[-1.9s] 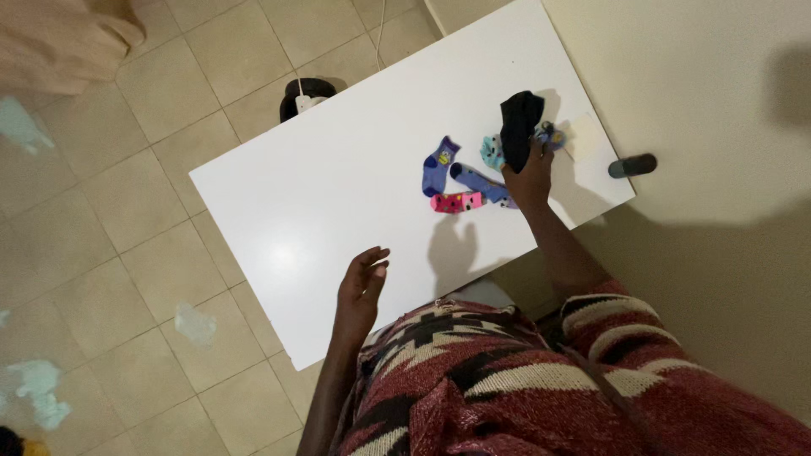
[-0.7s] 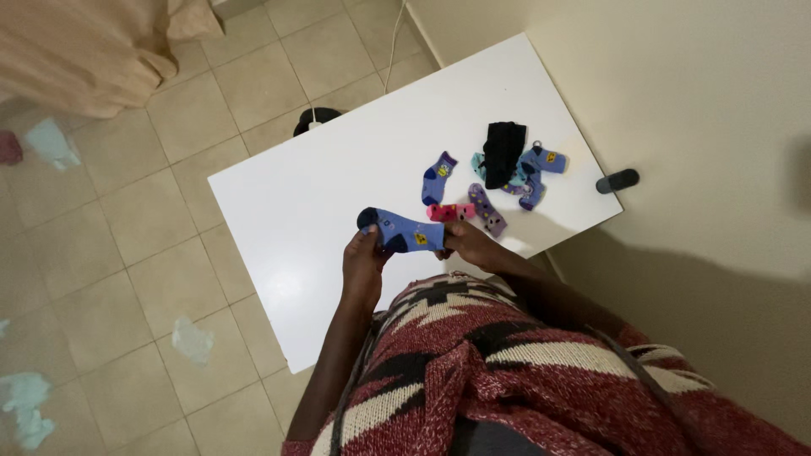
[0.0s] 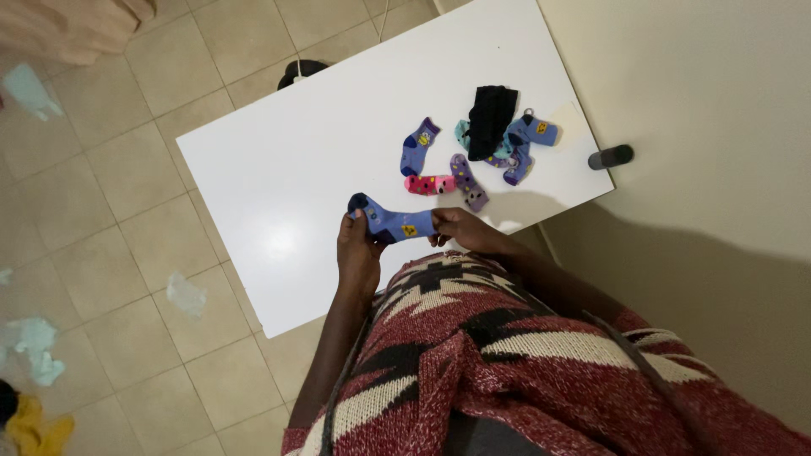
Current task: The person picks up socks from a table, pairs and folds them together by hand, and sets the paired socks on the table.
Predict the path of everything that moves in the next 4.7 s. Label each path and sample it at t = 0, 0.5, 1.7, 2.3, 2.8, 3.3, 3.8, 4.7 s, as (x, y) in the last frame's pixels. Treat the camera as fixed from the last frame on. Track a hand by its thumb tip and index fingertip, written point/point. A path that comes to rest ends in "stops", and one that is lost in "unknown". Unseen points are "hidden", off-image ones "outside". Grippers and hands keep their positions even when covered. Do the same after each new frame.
blue sock with navy toe and yellow patch: (392, 223) (366, 213) (319, 237) (285, 261) (282, 244) (302, 226) (304, 230) (316, 224)
blue sock with purple cuff: (417, 146) (417, 146) (417, 146) (428, 141) (423, 154) (427, 178) (424, 186) (416, 195)
left hand: (358, 211)/(368, 209) (307, 218)/(311, 215) (300, 240)/(310, 234) (232, 286)/(244, 256) (230, 262)/(243, 236) (249, 237)/(267, 214) (251, 241)/(269, 219) (270, 226)/(290, 208)
right hand: (430, 224)/(423, 230) (437, 198)/(434, 208) (415, 200)/(414, 202) (413, 176)/(423, 154) (421, 171)/(423, 162) (451, 157)/(445, 159) (448, 158)/(439, 164) (429, 179)/(419, 184)

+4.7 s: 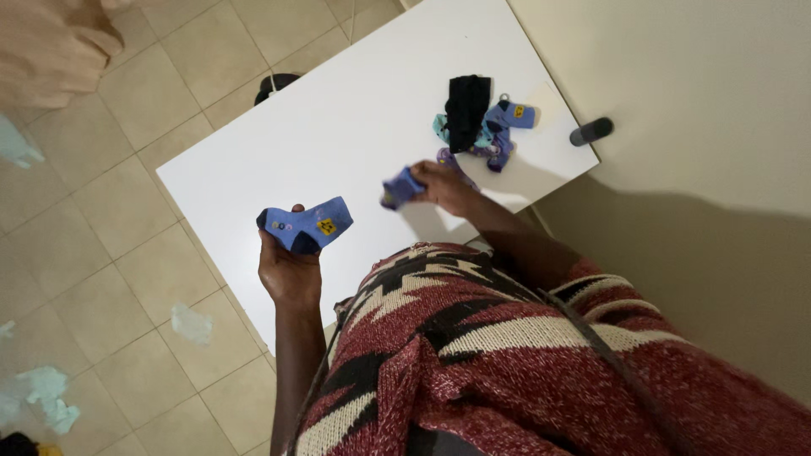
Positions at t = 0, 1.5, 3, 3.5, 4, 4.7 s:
blue sock with navy toe and yellow patch: (305, 227) (327, 216) (316, 231) (306, 270) (235, 238) (277, 223)
blue sock with navy toe and yellow patch: (511, 115) (492, 94) (313, 236) (292, 214) (313, 171) (296, 185)
blue sock with purple cuff: (403, 187) (389, 152) stops
left hand: (258, 233)/(276, 212) (284, 228)/(297, 205) (339, 225)/(329, 212) (268, 217)/(275, 232) (197, 232)/(174, 195) (258, 217)/(246, 202)
right hand: (414, 170)/(405, 176) (490, 107)/(499, 96) (341, 229)/(349, 213) (355, 161)/(354, 159) (342, 130)/(343, 129) (334, 135)/(332, 137)

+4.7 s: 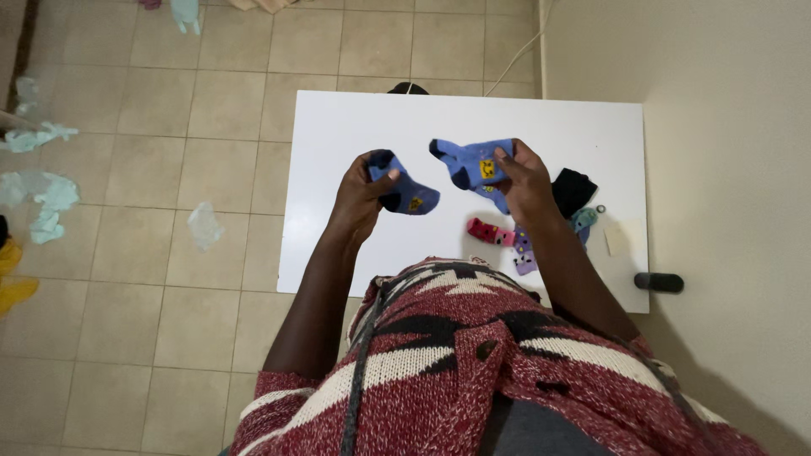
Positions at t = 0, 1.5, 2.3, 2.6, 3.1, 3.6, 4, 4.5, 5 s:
blue sock with navy toe and yellow patch: (402, 186) (423, 182) (417, 180) (433, 191) (412, 198) (407, 197) (414, 204) (454, 200) (452, 180)
blue sock with navy toe and yellow patch: (473, 162) (444, 174) (428, 188) (448, 199) (474, 191) (458, 225) (455, 231) (476, 243) (473, 232)
left hand: (396, 171)/(388, 155) (393, 165)/(412, 156) (406, 177)/(410, 172) (427, 191)/(431, 185) (376, 173)/(404, 167) (376, 172)/(398, 168) (386, 178)/(407, 176) (442, 203)/(439, 193) (439, 193)/(437, 174)
right hand: (500, 149)/(493, 150) (456, 181)/(456, 177) (446, 188)/(468, 157) (452, 194)/(453, 179) (473, 189)/(471, 172) (437, 222)/(441, 220) (428, 230)/(428, 213) (444, 196)/(446, 204) (444, 199)/(442, 186)

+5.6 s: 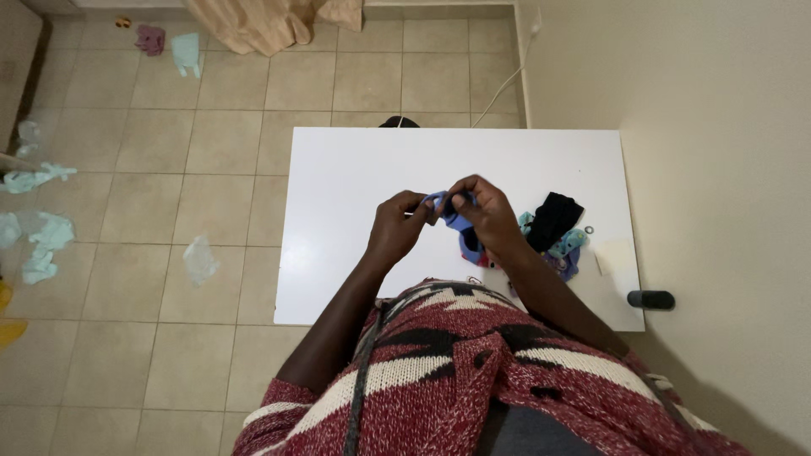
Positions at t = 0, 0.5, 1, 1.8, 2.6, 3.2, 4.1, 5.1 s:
blue sock with navy toe and yellow patch: (446, 206) (444, 218) (442, 221) (442, 218) (438, 192) (444, 198) (462, 180) (473, 188)
blue sock with navy toe and yellow patch: (470, 243) (458, 244) (455, 241) (470, 262) (454, 241) (456, 254) hidden hidden
left hand: (430, 202)/(434, 207) (437, 210)/(441, 217) (432, 210)/(437, 221) (443, 219)/(441, 225) (451, 223)/(450, 228) (452, 216)/(454, 221) (462, 223)/(467, 223) (479, 234)/(484, 237)
right hand: (451, 199)/(448, 197) (449, 196)/(453, 194) (446, 208)/(452, 201) (444, 220)/(446, 225) (455, 205)/(443, 194) (452, 208)/(444, 215) (472, 191)/(464, 179) (477, 180)/(465, 180)

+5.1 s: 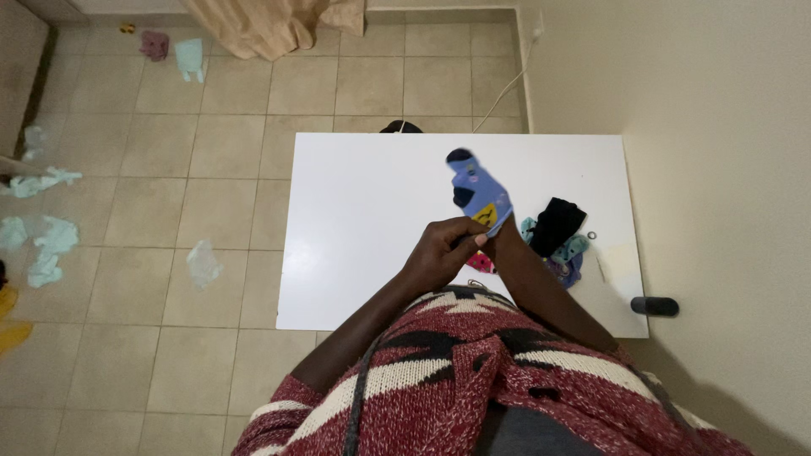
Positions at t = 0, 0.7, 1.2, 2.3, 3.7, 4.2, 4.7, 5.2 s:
blue sock with navy toe and yellow patch: (479, 193) (479, 205) (488, 198) (484, 213) (482, 222) (476, 226) (472, 222) (468, 223)
blue sock with navy toe and yellow patch: hidden hidden (480, 251) (470, 266) (475, 274) (478, 277) (472, 275) (489, 270)
left hand: (484, 237)/(490, 240) (484, 249)/(488, 254) (470, 235)/(475, 228) (464, 244)/(460, 236) (468, 256)/(465, 253) (459, 237)/(452, 244) (459, 226)/(453, 242) (428, 217)/(436, 226)
right hand: (483, 184)/(471, 185) (468, 177)/(459, 177) (475, 171)/(467, 170) (460, 205)/(454, 202) (452, 215)/(447, 208) (446, 219)/(441, 211) (440, 224)/(436, 215) (448, 228)/(439, 215)

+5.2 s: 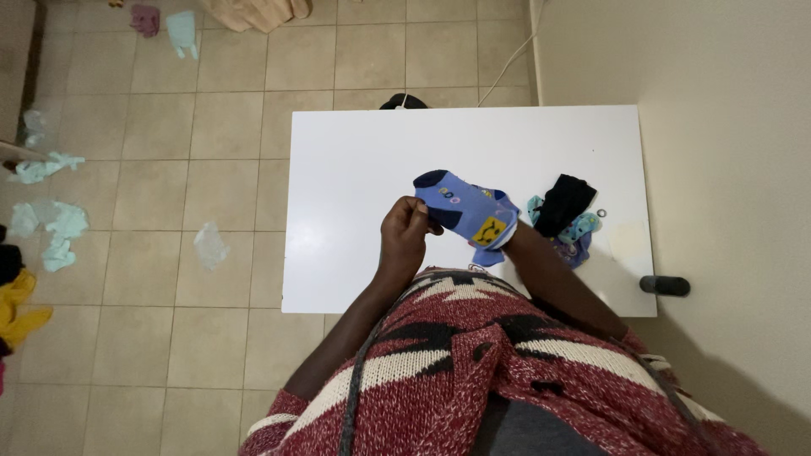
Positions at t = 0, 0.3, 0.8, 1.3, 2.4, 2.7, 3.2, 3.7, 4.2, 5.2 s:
blue sock with navy toe and yellow patch: (465, 209) (475, 202) (484, 197) (467, 225) (383, 186) (402, 192) (434, 199) (436, 206) (428, 203) (434, 212)
blue sock with navy toe and yellow patch: (488, 256) (490, 250) (488, 247) (484, 270) (414, 183) (443, 184) (438, 197) (437, 208) (429, 204) (439, 213)
left hand: (423, 204)/(432, 213) (435, 211)/(439, 219) (458, 229)/(457, 236) (429, 212)/(427, 213) (352, 168)/(358, 168) (363, 177)/(367, 170) (398, 198)/(380, 167) (438, 211)/(433, 195) (433, 210)/(420, 191) (441, 224)/(437, 199)
right hand: (444, 214)/(435, 200) (450, 208)/(440, 188) (467, 193)/(465, 187) (447, 212)/(440, 212) (437, 226)/(429, 194) (435, 215)/(443, 184) (450, 202)/(469, 196) (448, 205)/(462, 193) (434, 213)/(439, 201) (443, 218)/(446, 201)

